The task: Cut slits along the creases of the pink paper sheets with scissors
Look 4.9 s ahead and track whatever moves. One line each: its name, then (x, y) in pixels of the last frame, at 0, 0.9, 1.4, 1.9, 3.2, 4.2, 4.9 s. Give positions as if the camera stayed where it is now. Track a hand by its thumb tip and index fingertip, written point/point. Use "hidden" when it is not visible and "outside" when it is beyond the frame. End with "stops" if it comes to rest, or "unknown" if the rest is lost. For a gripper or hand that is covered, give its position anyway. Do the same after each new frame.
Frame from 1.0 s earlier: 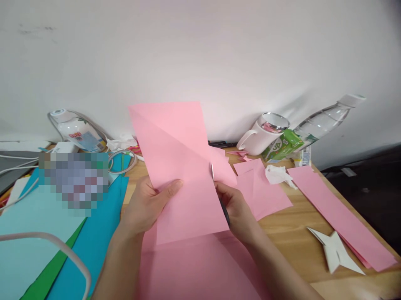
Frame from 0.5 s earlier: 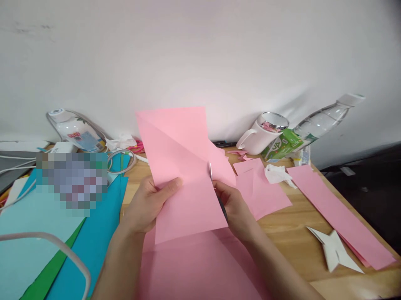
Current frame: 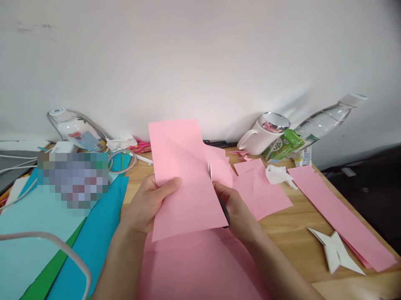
black-handled scissors: (219, 197) (232, 181) (251, 172) (251, 174) (215, 217) (219, 221) (245, 187)
creased pink paper sheet: (189, 178) (185, 183) (191, 182) (193, 188) (184, 172) (187, 179) (196, 198)
left hand: (186, 180)/(186, 178) (177, 185)/(177, 174) (173, 176)/(170, 168) (174, 184)/(176, 181) (173, 172)/(173, 171) (166, 169)/(163, 153) (173, 173)/(178, 166)
right hand: (204, 207)/(198, 197) (225, 174)/(217, 175) (231, 174)/(237, 160) (233, 172)/(235, 160) (194, 234)/(192, 221) (210, 216)/(207, 213) (245, 174)/(215, 172)

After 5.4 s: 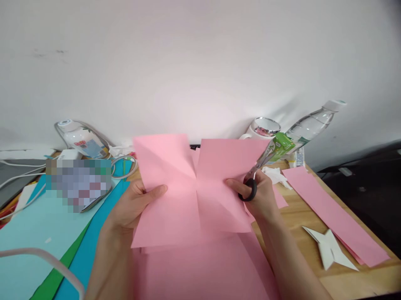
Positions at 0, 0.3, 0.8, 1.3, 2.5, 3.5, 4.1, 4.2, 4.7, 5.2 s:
black-handled scissors: (253, 177) (268, 173) (230, 177) (217, 196) (246, 179) (223, 214) (202, 205) (203, 203) (208, 198) (212, 199)
creased pink paper sheet: (197, 188) (190, 187) (180, 186) (181, 207) (198, 188) (187, 173) (188, 164) (188, 163) (195, 166) (199, 168)
right hand: (225, 181)/(239, 179) (246, 167)/(255, 161) (218, 177)/(222, 174) (216, 198)/(213, 190) (227, 183)/(235, 183) (216, 239)/(207, 209) (192, 222)/(191, 201) (194, 219)/(191, 199) (197, 205)/(195, 194) (199, 204)/(197, 190)

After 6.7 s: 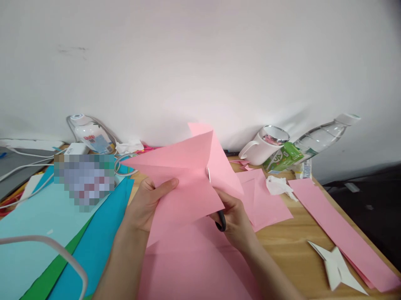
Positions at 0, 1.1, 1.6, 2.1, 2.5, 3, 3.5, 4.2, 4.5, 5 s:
black-handled scissors: (217, 208) (216, 206) (216, 206) (215, 205) (215, 205) (216, 205) (215, 204) (215, 203) (215, 199) (242, 192)
creased pink paper sheet: (191, 179) (189, 179) (188, 179) (186, 179) (186, 179) (186, 179) (185, 179) (185, 179) (181, 178) (175, 172)
left hand: (183, 180)/(177, 185) (180, 180)/(182, 172) (180, 180)/(182, 174) (178, 180)/(180, 177) (177, 181)/(179, 179) (177, 179)/(180, 173) (177, 180)/(180, 173) (177, 179)/(179, 169) (174, 179)/(178, 172) (174, 173)/(173, 167)
right hand: (203, 206)/(205, 206) (202, 210)/(201, 203) (202, 210)/(200, 203) (203, 209)/(202, 204) (203, 211)/(200, 204) (205, 210)/(201, 206) (206, 211)/(202, 206) (208, 213)/(199, 206) (205, 207)/(201, 202) (241, 199)/(225, 190)

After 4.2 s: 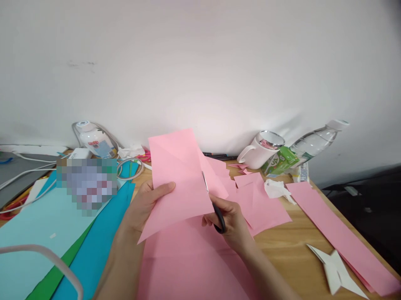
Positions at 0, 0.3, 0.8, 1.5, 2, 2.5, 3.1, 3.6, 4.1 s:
black-handled scissors: (214, 206) (214, 201) (239, 195) (224, 204) (193, 239) (194, 238) (201, 228) (242, 198) (240, 192)
creased pink paper sheet: (185, 182) (181, 181) (175, 176) (213, 186) (213, 186) (213, 186) (213, 186) (213, 186) hidden
creased pink paper sheet: (187, 237) (187, 237) (187, 237) (187, 237) (187, 237) (187, 237) (184, 237) (204, 204) (210, 192)
left hand: (177, 183)/(180, 173) (175, 183)/(179, 176) (175, 176)/(174, 171) (164, 171)/(163, 169) (152, 171)/(152, 167) (158, 171)/(160, 168) (157, 170)/(160, 169) (140, 168)/(147, 166) (198, 200)/(200, 190)
right hand: (207, 215)/(199, 208) (204, 209)/(201, 204) (238, 201)/(224, 193) (212, 208)/(218, 203) (189, 256)/(189, 236) (191, 261)/(187, 238) (192, 239)/(195, 229) (226, 201)/(233, 194) (229, 185)/(237, 189)

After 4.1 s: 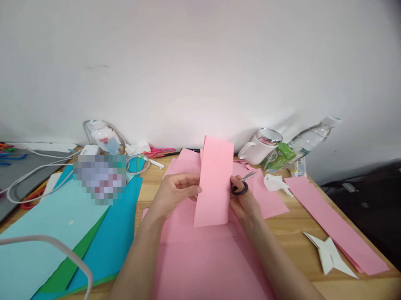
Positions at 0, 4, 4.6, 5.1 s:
black-handled scissors: (241, 183) (245, 173) (240, 182) (245, 177)
creased pink paper sheet: (214, 181) (233, 203) (199, 187) (198, 171)
left hand: (204, 188)/(204, 180) (195, 178)/(214, 190) (181, 176)/(181, 176) (175, 171)/(174, 171)
right hand: (231, 177)/(238, 181) (233, 176)/(227, 171) (228, 180)/(233, 175) (231, 177)/(237, 172)

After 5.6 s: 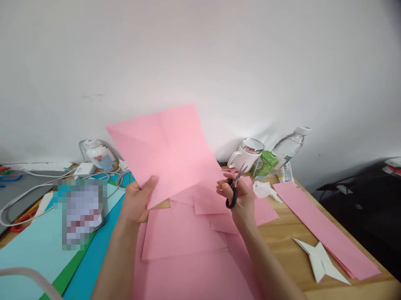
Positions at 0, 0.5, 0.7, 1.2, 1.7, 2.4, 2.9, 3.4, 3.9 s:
black-handled scissors: (234, 186) (202, 211) (201, 211) (206, 206) (203, 209) stops
creased pink paper sheet: (167, 153) (173, 149) (164, 147) (187, 153) (176, 144) (187, 148) stops
left hand: (160, 177)/(159, 175) (162, 178)/(164, 190) (159, 176)/(161, 186) (174, 178)/(170, 180) (168, 176)/(166, 187) (175, 180)/(173, 197) stops
right hand: (221, 185)/(223, 178) (191, 224)/(192, 213) (191, 223)/(191, 216) (195, 214)/(194, 206) (192, 221)/(191, 209) (194, 215)/(194, 205) (194, 216)/(193, 206) stops

